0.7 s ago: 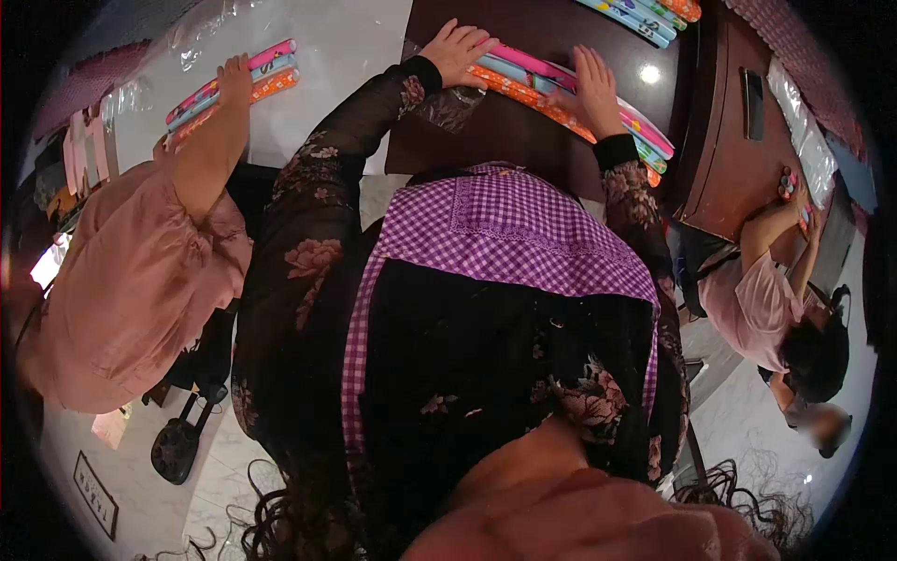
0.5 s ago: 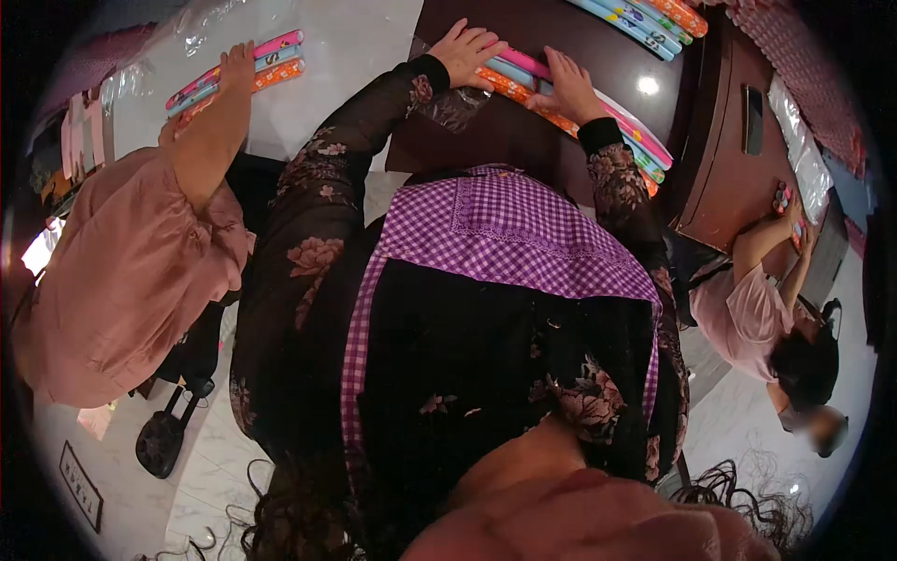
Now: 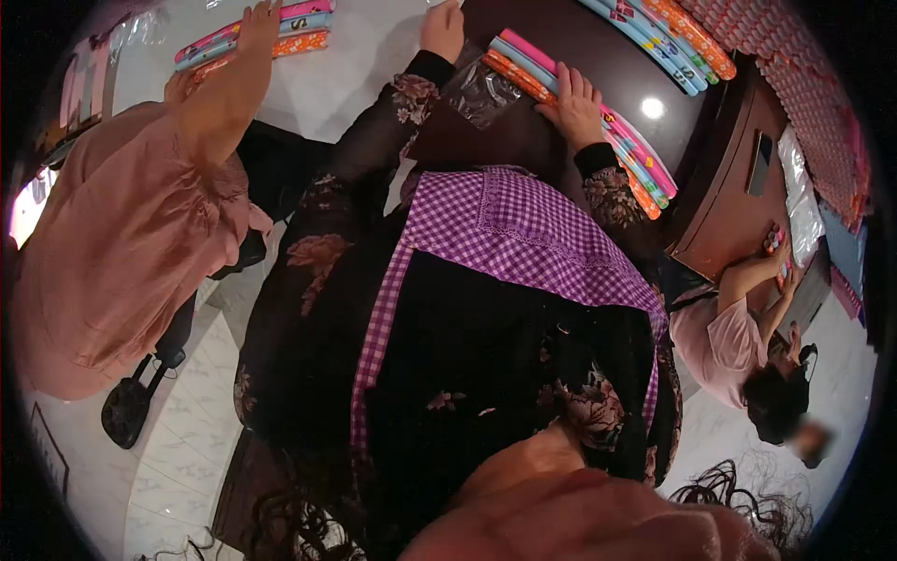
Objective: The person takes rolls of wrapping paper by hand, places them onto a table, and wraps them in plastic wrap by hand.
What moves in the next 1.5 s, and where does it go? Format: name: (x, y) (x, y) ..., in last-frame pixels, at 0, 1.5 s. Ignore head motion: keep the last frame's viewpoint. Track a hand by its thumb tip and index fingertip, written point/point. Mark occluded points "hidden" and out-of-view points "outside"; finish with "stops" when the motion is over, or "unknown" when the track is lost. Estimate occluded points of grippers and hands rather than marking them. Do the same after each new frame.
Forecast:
clear plastic wrap sleeve: (481, 93) (464, 128)
left hand: (478, 20)/(472, 6) (488, 50)/(477, 60)

